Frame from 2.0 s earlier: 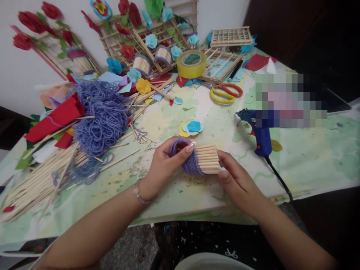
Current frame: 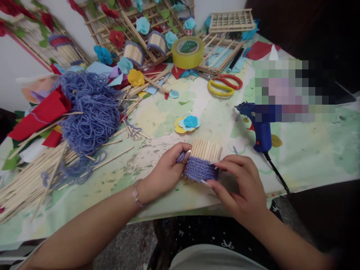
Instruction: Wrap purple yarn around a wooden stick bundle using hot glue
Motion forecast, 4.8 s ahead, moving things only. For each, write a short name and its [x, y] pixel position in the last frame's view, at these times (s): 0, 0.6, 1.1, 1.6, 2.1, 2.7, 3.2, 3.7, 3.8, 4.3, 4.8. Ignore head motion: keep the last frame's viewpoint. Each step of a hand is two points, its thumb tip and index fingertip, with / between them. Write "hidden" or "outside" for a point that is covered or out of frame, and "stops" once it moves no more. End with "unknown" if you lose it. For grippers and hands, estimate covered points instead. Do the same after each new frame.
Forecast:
wooden stick bundle wrapped in purple yarn: [203, 161] [204, 162] [203, 163] [203, 164] [204, 165] [204, 165] [202, 175] [208, 171] [210, 170] [209, 171] [211, 167]
left hand: [193, 154]/[194, 156] [194, 158]/[196, 157] [195, 158]/[196, 156] [196, 158]/[196, 159] [196, 160]/[197, 159] [197, 160]/[196, 159] [194, 162]/[196, 162] [198, 151]/[217, 153] [201, 148]/[211, 150] [195, 143]/[189, 146] [190, 142]/[187, 148]
right hand: [209, 179]/[213, 165] [214, 179]/[213, 166] [216, 179]/[211, 167] [217, 181]/[206, 169] [218, 184]/[202, 170] [222, 183]/[216, 177] [230, 163]/[226, 151] [215, 172]/[212, 169] [217, 171]/[216, 170] [218, 173]/[219, 173] [219, 170]/[220, 172]

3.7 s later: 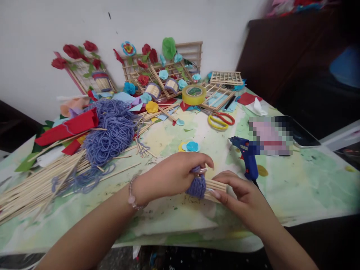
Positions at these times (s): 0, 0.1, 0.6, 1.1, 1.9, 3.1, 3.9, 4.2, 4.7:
wooden stick bundle wrapped in purple yarn: [205, 187] [206, 187] [206, 188] [207, 186] [208, 186] [198, 183] [187, 189] [200, 201] [191, 174]
left hand: [198, 171]/[212, 174] [200, 169]/[208, 172] [196, 165]/[191, 167] [191, 164]/[188, 168] [198, 174]/[196, 177] [205, 179]/[203, 169] [174, 136]/[191, 152] [158, 126]/[157, 141] [174, 134]/[171, 156]
right hand: [210, 191]/[208, 189] [212, 191]/[211, 190] [213, 193]/[214, 194] [214, 191]/[214, 194] [216, 189]/[216, 192] [214, 165]/[206, 168] [218, 193]/[218, 197] [222, 185]/[221, 188] [235, 182]/[226, 178]

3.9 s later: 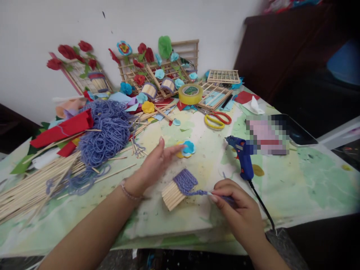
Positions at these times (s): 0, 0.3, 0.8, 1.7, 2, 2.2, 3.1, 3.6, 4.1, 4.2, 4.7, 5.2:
wooden stick bundle wrapped in purple yarn: [179, 189] [193, 201] [183, 174] stops
left hand: [166, 135]/[185, 151] [151, 125]/[151, 141] [167, 133]/[164, 155] [146, 137]/[178, 140] [149, 148]/[186, 157] [170, 159]/[182, 164] [155, 131]/[156, 160] [159, 134]/[162, 161] [211, 233]/[200, 228] [210, 227]/[199, 229] [206, 194]/[198, 210] [206, 209]/[194, 219]
right hand: [211, 192]/[211, 196] [216, 184]/[215, 187] [228, 181]/[219, 177] [195, 157]/[193, 151] [169, 168]/[170, 167] [163, 162]/[164, 167] [210, 189]/[213, 208] [177, 238]/[184, 256] [193, 237]/[205, 233] [192, 236]/[212, 230] [197, 244]/[218, 224] [219, 200]/[216, 205]

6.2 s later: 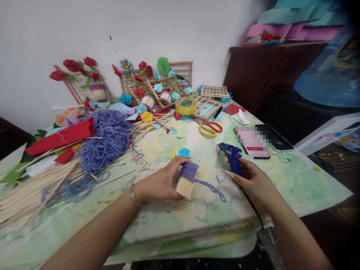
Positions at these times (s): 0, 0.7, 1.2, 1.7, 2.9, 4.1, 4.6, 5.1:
wooden stick bundle wrapped in purple yarn: [187, 180] [188, 188] stops
blue hot glue gun: [233, 155] [251, 185] [238, 209] [239, 211] [242, 211] [244, 205] [250, 178] [228, 162]
left hand: [187, 201]/[191, 163] [183, 214]/[196, 172] [183, 216]/[197, 173] [184, 218]/[197, 172] [182, 217]/[196, 172] stops
right hand: [232, 171]/[238, 161] [237, 193]/[235, 190] [228, 214]/[232, 224] [230, 220]/[239, 232] [231, 216]/[233, 224] [232, 210]/[231, 204] [237, 183]/[236, 178] [231, 176]/[246, 158]

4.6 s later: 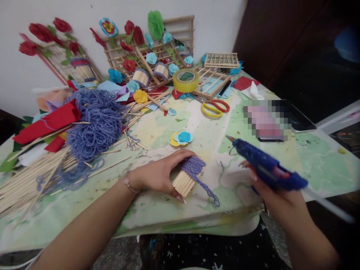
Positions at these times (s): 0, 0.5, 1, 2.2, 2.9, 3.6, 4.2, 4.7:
wooden stick bundle wrapped in purple yarn: [188, 176] [188, 175] [188, 176] [186, 195] [183, 193] [179, 193] [186, 192] [186, 186]
blue hot glue gun: [265, 167] [236, 146] stops
left hand: [181, 206]/[196, 158] [181, 205]/[195, 158] [181, 204]/[196, 158] [168, 228]/[204, 180] [159, 223]/[203, 177] [154, 214]/[201, 177] [160, 227]/[203, 175] [173, 205]/[203, 170]
right hand: [246, 170]/[245, 164] [238, 162]/[260, 141] [201, 187]/[198, 184] [214, 182]/[213, 181] [222, 185]/[216, 173] [217, 195]/[214, 169] [209, 175]/[212, 184] [219, 190]/[224, 168]

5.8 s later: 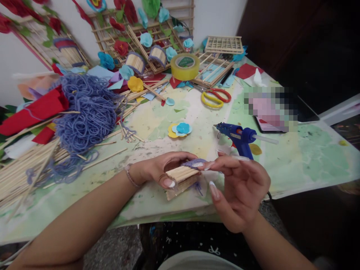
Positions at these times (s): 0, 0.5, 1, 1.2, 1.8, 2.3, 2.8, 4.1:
wooden stick bundle wrapped in purple yarn: [184, 177] [183, 180] [191, 162] [192, 161] [193, 164] [195, 169] [191, 164] [189, 164]
left hand: [169, 192]/[201, 163] [168, 197]/[202, 165] [189, 194]/[194, 142] [192, 192]/[194, 140] [194, 195]/[198, 146] [195, 195]/[202, 149] [190, 197]/[197, 145] [186, 195]/[195, 141]
right hand: [216, 186]/[243, 160] [224, 185]/[262, 163] unknown

